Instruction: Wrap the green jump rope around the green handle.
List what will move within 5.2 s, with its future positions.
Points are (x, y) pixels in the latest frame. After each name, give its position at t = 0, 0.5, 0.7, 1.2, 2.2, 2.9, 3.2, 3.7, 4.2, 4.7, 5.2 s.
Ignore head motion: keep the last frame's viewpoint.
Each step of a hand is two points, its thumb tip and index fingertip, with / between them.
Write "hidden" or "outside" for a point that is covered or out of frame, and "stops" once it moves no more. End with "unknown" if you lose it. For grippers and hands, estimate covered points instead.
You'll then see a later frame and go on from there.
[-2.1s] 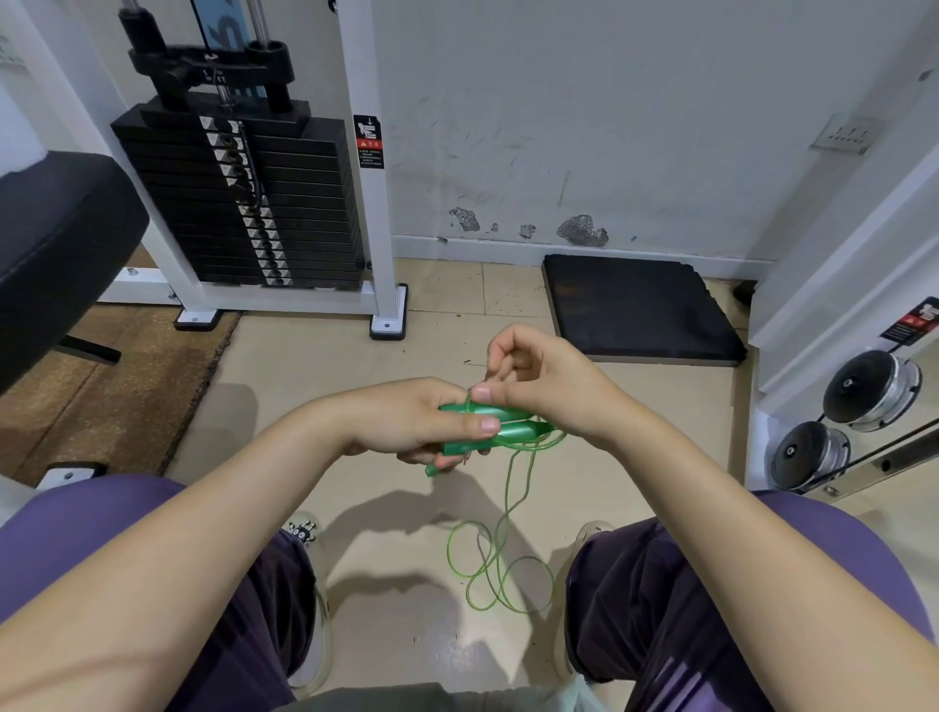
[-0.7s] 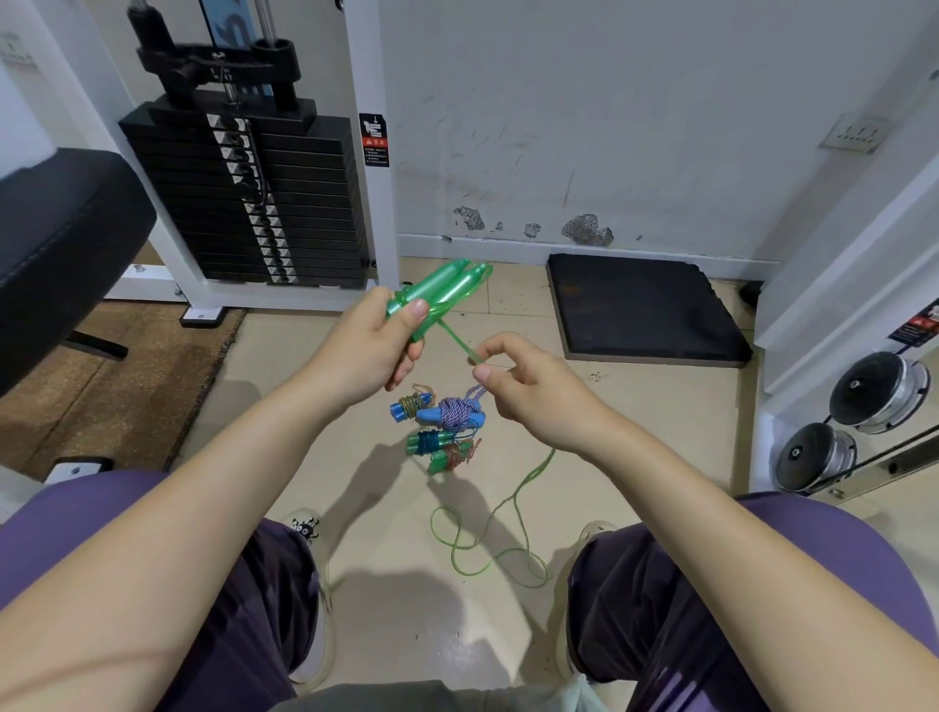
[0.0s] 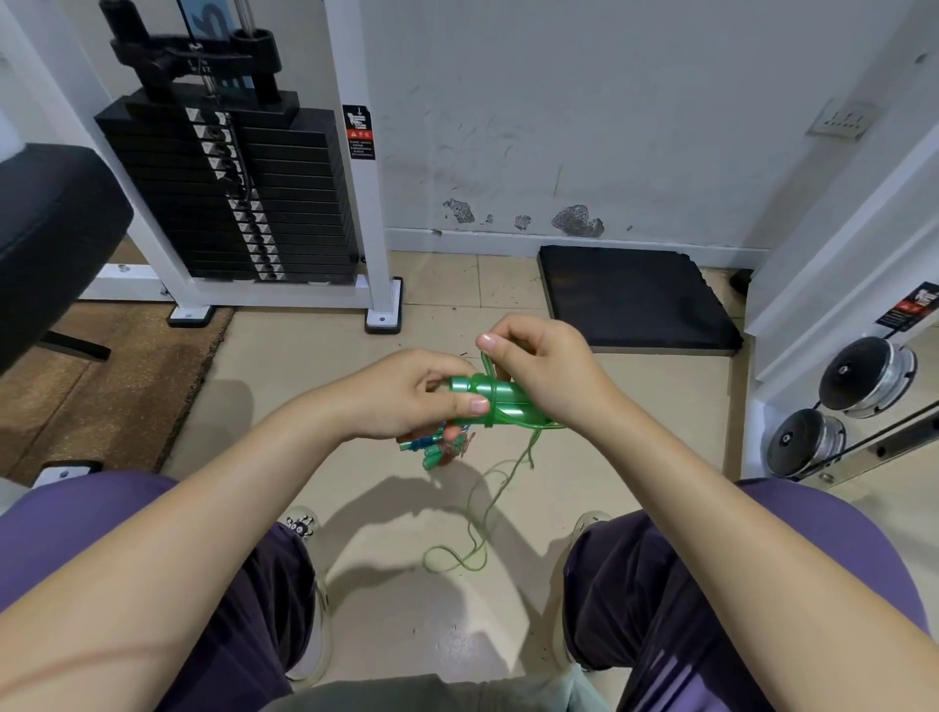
green jump rope with green handles: (499, 402) (490, 386) (476, 368) (473, 387) (477, 339) (440, 343) (476, 395) (475, 384) (463, 355) (425, 304) (474, 395)
left hand: (484, 402)/(472, 410) (476, 396)/(475, 394) (466, 371)/(464, 376) (464, 402)/(447, 423) (460, 347)/(468, 377) (436, 353)/(427, 366) (470, 408)/(454, 420) (487, 386)/(454, 414) (463, 354)/(454, 376) (428, 309)/(422, 332) (471, 404)/(451, 416)
right hand: (480, 339)/(488, 361) (476, 335)/(498, 361) (472, 341)/(484, 371) (460, 395)/(486, 398) (486, 310)/(456, 347) (470, 344)/(485, 365) (465, 340)/(482, 367) (467, 329)/(472, 354) (481, 313)/(468, 343) (450, 376)/(460, 380) (459, 368)/(483, 353)

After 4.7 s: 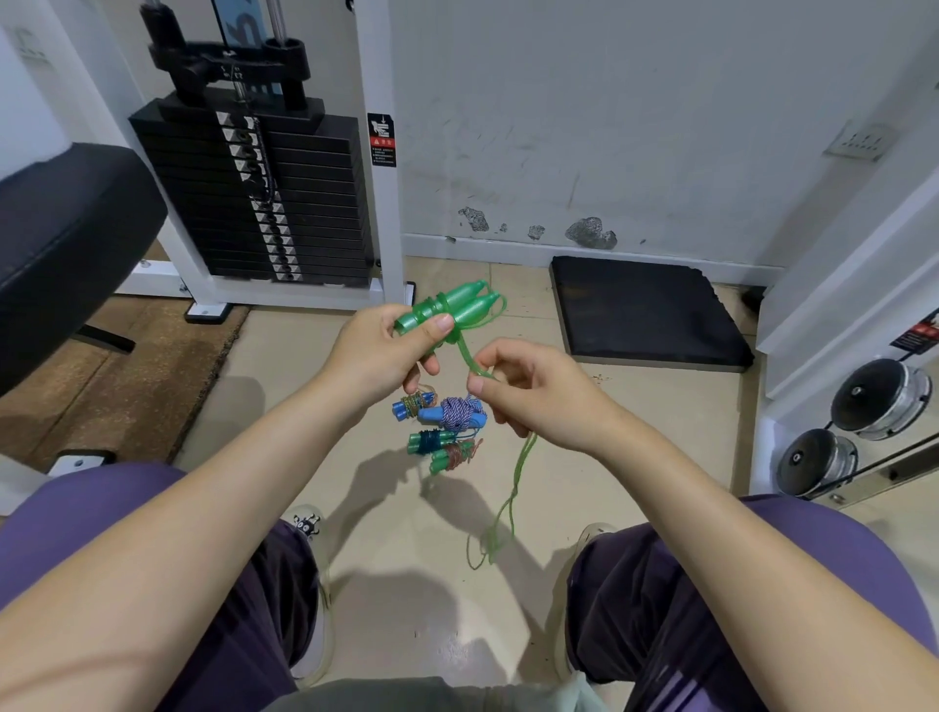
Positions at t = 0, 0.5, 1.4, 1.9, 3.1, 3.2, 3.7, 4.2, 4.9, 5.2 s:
green jump rope with green handles: (446, 310) (491, 401) (443, 291) (497, 382) (497, 396) (494, 385) (500, 391) (414, 280) (489, 417) (491, 402)
left hand: (449, 315)/(441, 337) (489, 409)/(469, 420) (436, 295)/(440, 312) (494, 387)/(466, 404) (502, 406)/(479, 417) (505, 397)/(480, 409) (505, 399)/(481, 429) (422, 284)/(417, 321) (503, 431)/(466, 453) (512, 400)/(467, 454)
right hand: (468, 381)/(478, 385) (477, 374)/(502, 359) (475, 384)/(466, 376) (494, 343)/(504, 362) (483, 354)/(505, 366) (485, 341)/(506, 366) (489, 336)/(505, 367) (482, 360)/(486, 365) (469, 374)/(493, 393) (468, 360)/(498, 384)

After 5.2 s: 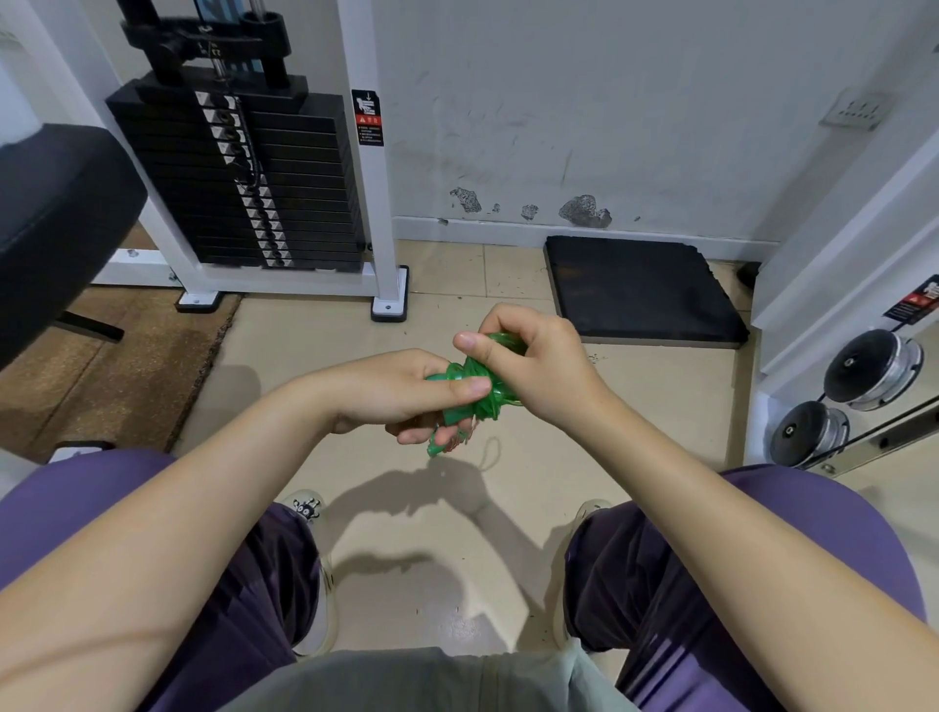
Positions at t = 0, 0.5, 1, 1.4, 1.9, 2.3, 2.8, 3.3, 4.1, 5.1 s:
green jump rope with green handles: (481, 379) (484, 384) (453, 291) (415, 280) (483, 382) (476, 391) (478, 390) (432, 314) (455, 342) (448, 350)
left hand: (502, 375)/(459, 430) (496, 397)/(463, 418) (451, 293)/(448, 333) (416, 264)/(411, 315) (497, 391)/(445, 414) (494, 391)/(496, 379) (492, 414)/(497, 390) (445, 326)/(440, 312) (472, 349)/(470, 334) (465, 363)/(472, 345)
right hand: (457, 338)/(488, 361) (466, 337)/(488, 349) (490, 305)/(466, 324) (487, 324)/(503, 349) (478, 340)/(494, 361) (460, 347)/(481, 364) (468, 346)/(487, 369) (500, 335)/(509, 329) (518, 300)/(517, 297) (513, 333)/(515, 315)

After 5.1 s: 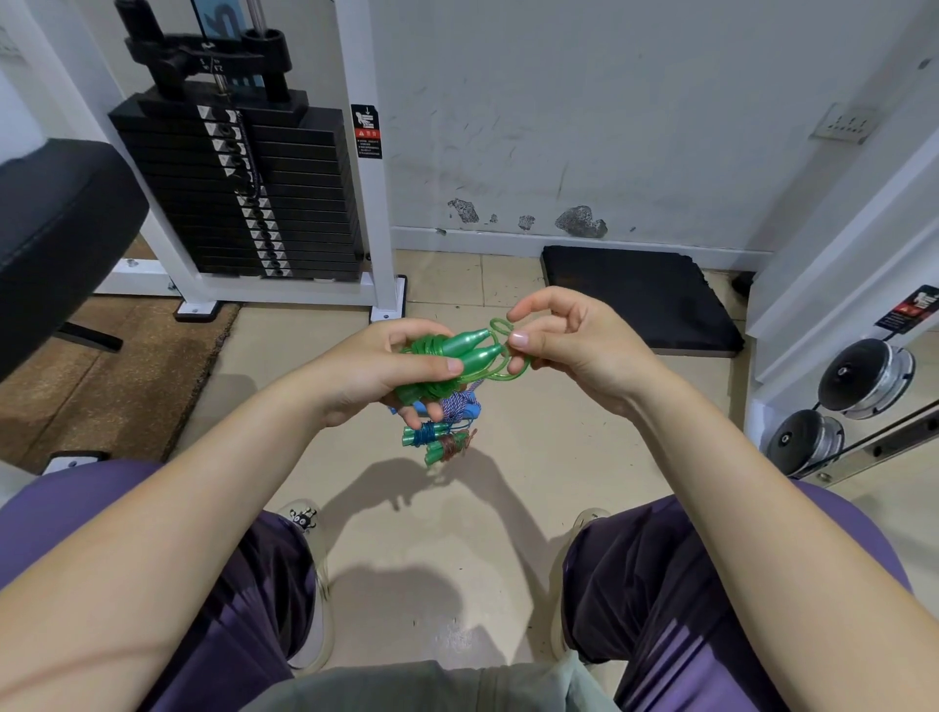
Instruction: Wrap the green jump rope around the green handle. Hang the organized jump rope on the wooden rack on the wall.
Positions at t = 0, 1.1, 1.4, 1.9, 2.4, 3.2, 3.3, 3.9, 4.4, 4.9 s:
green jump rope with green handles: (445, 360) (450, 372) (448, 368) (448, 373) (445, 380) (442, 380) (439, 374) (447, 360) (420, 404) (433, 447)
left hand: (461, 373)/(468, 355) (466, 390)/(478, 370) (466, 383)/(476, 365) (464, 385)/(464, 372) (465, 388)/(465, 382) (451, 384)/(454, 370) (446, 380)/(447, 369) (456, 385)/(430, 373) (426, 411)/(424, 407) (449, 433)/(429, 439)
right hand: (509, 343)/(510, 326) (508, 363)/(485, 359) (503, 357)/(486, 334) (486, 376)/(482, 354) (482, 366)/(486, 360) (536, 331)/(538, 326) (547, 332)/(545, 332) (528, 264)/(537, 281) (466, 397)/(474, 406) (460, 446)/(474, 445)

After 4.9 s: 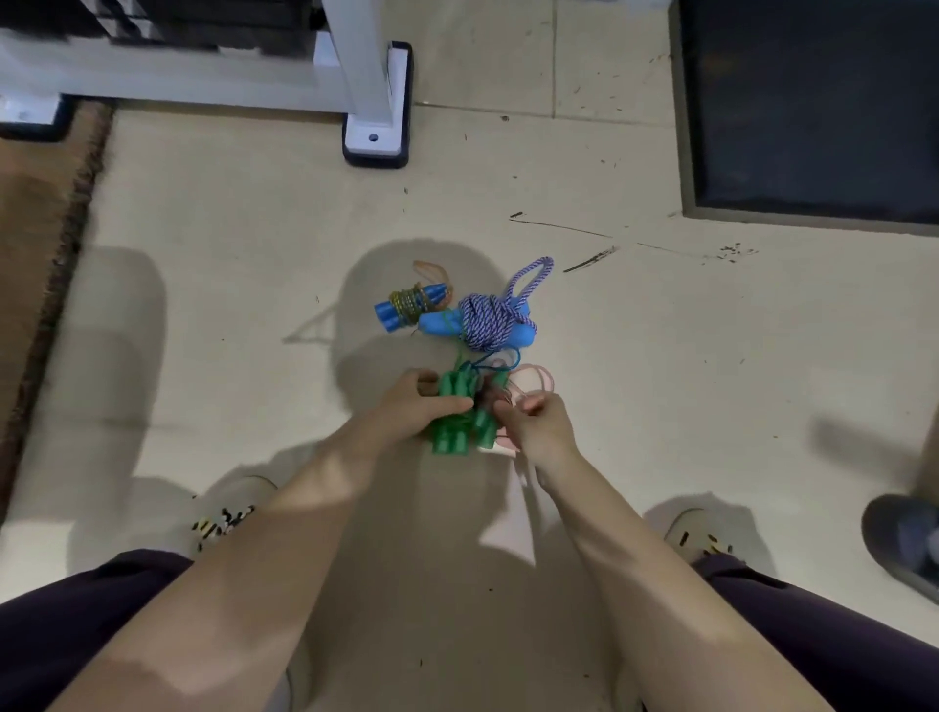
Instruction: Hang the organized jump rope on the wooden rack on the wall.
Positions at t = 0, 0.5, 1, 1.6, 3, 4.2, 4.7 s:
green jump rope with green handles: (453, 413) (438, 478) hidden (625, 109) hidden hidden hidden
blue jump rope with green handles: (472, 393) (488, 458) hidden outside hidden hidden hidden
pink jump rope with green handles: (491, 411) (545, 420) hidden outside hidden hidden hidden
left hand: (482, 401)/(447, 387) (550, 402)/(552, 389) unknown
right hand: (500, 407)/(523, 406) (538, 389)/(516, 405) unknown

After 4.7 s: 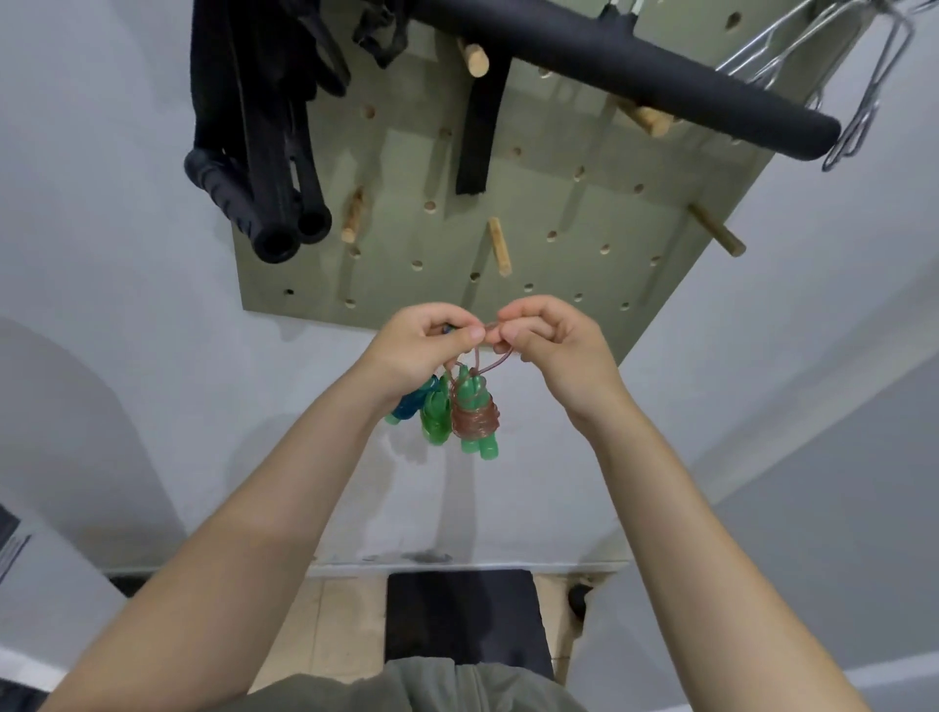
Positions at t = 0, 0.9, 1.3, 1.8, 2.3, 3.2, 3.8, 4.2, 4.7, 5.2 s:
green jump rope with green handles: (437, 411) (477, 386) (490, 368) (489, 348) (486, 322) (488, 333) hidden hidden hidden hidden
blue jump rope with green handles: (412, 399) (441, 356) (461, 340) (461, 322) (457, 299) (462, 311) hidden hidden hidden hidden
pink jump rope with green handles: (474, 415) (490, 318) (495, 315) (502, 312) (508, 309) (508, 309) hidden hidden hidden hidden
left hand: (481, 332)/(483, 335) (488, 273)/(489, 253) (517, 275)/(517, 254) (496, 272)/(490, 258) (490, 235)/(489, 229) (344, 580)/(369, 588) outside outside outside outside
right hand: (508, 331)/(503, 319) (521, 262)/(518, 260) (519, 291)/(512, 289) (520, 274)/(517, 275) (511, 240)/(507, 244) (437, 551)/(429, 558) outside outside outside outside

